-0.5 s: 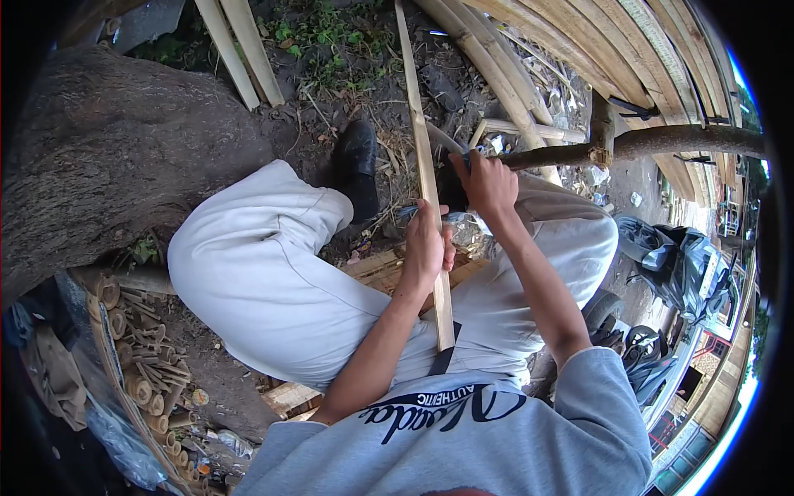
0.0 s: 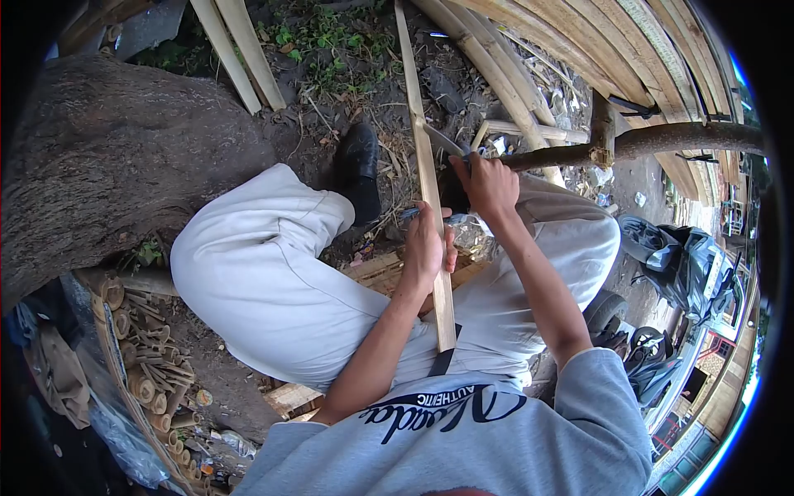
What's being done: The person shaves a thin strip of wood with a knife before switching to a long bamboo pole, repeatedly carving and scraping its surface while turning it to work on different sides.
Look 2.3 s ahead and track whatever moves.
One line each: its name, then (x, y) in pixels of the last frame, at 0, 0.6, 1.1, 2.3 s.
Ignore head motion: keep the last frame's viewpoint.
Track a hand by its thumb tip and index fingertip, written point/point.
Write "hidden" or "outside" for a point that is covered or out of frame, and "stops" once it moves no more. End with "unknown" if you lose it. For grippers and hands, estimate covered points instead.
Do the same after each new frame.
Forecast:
long flat bamboo strip: (428, 177) (429, 178) (426, 182) (411, 180)
knife with a blue handle: (459, 153) (474, 154) (474, 168) (462, 171)
left hand: (421, 199)/(448, 213) (419, 199)/(453, 214) (406, 197)/(450, 212) (398, 200)/(432, 227)
right hand: (453, 157)/(475, 170) (462, 153)/(481, 162) (473, 172)/(496, 184) (463, 171)/(482, 175)

